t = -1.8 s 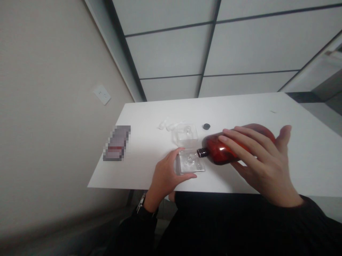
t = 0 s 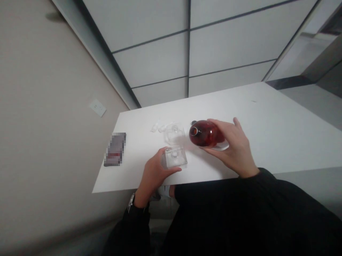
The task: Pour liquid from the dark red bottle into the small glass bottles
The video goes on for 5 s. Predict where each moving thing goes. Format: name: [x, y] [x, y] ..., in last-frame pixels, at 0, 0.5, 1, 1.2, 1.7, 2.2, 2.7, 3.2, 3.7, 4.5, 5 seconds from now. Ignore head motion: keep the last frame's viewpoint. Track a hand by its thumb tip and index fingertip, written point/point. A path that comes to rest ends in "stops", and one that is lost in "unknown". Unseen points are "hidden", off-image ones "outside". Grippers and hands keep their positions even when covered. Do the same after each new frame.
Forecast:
dark red bottle: [207, 134] [217, 130] [220, 129] [219, 128] [215, 130] [210, 135] [212, 134] [214, 134] [214, 133] [215, 131] [216, 131]
small square glass bottle: [175, 157] [162, 154] [166, 153] stops
small square glass bottle: [175, 134] [175, 134] [174, 134] [174, 144] [176, 148] [187, 152] stops
left hand: [178, 167]/[168, 149] [157, 163]/[147, 137] [175, 136]/[173, 124] [174, 146]/[172, 134] [169, 159]/[168, 138] [180, 162]/[175, 138] [180, 163]/[174, 137] [180, 163]/[174, 137] [179, 162]/[173, 137] stops
right hand: [200, 143]/[206, 122] [209, 139]/[219, 118] [211, 138]/[222, 117] [212, 137]/[222, 116] [209, 139]/[217, 119] [210, 139]/[207, 122] [213, 139]/[202, 124] [213, 138]/[201, 124] stops

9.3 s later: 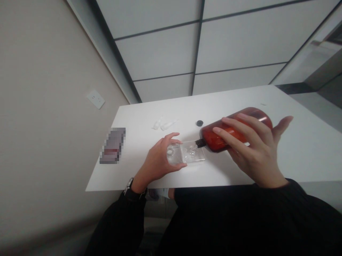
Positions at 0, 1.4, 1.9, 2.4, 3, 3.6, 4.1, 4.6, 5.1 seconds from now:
right hand: [226, 137]/[214, 127] [227, 137]/[211, 128] [227, 138]/[209, 129] [226, 138]/[208, 130] [222, 138]/[207, 130] [221, 138]/[205, 131] [219, 137]/[202, 132] stops

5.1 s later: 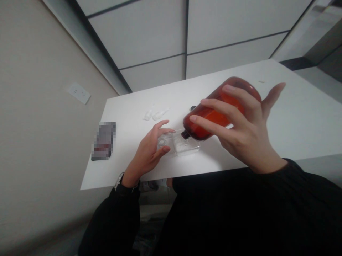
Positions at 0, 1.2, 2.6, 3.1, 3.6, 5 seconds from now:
dark red bottle: [221, 109] [218, 110] [225, 135] [216, 145] [212, 127] [209, 112]
small square glass bottle: [165, 144] [165, 144] [164, 148] [165, 155] [166, 154] [165, 151]
left hand: [172, 149]/[170, 122] [181, 153]/[174, 128] [163, 162]/[154, 138] [163, 169]/[155, 146] [163, 169]/[156, 147] [162, 164]/[153, 143]
right hand: [208, 122]/[190, 119] [214, 121]/[191, 116] [215, 149]/[229, 117] [212, 153]/[214, 124] [218, 131]/[207, 113] [225, 118]/[181, 119]

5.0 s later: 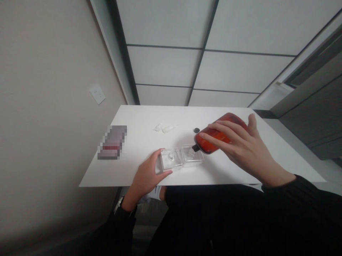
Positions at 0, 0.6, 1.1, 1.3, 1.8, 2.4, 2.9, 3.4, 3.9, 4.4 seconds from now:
dark red bottle: [220, 133] [219, 131] [218, 143] [219, 148] [218, 150] [209, 145] [204, 138] stops
small square glass bottle: [172, 159] [171, 159] [170, 157] [171, 155] [181, 154] [174, 144] [164, 143] stops
small square glass bottle: [192, 154] [192, 154] [192, 154] [192, 154] [195, 154] [187, 145] [182, 142] stops
black bottle cap: [197, 130] [197, 130] [197, 130] [197, 130] [197, 130] [197, 130] [198, 130] [199, 129] [227, 115] [211, 125]
left hand: [169, 170]/[164, 150] [169, 170]/[164, 150] [168, 168]/[163, 147] [169, 166]/[164, 144] [188, 165]/[188, 136] [181, 153]/[182, 127] [158, 119]/[156, 110] [158, 130]/[156, 124] [155, 126]/[156, 123] [157, 122]/[154, 119]
right hand: [228, 140]/[201, 134] [226, 139]/[199, 136] [210, 153]/[218, 133] [209, 154]/[219, 138] [210, 158]/[221, 140] [207, 154]/[211, 139] [216, 129]/[213, 123] [194, 128]/[191, 130] [225, 113]/[224, 109] [208, 126]/[208, 122]

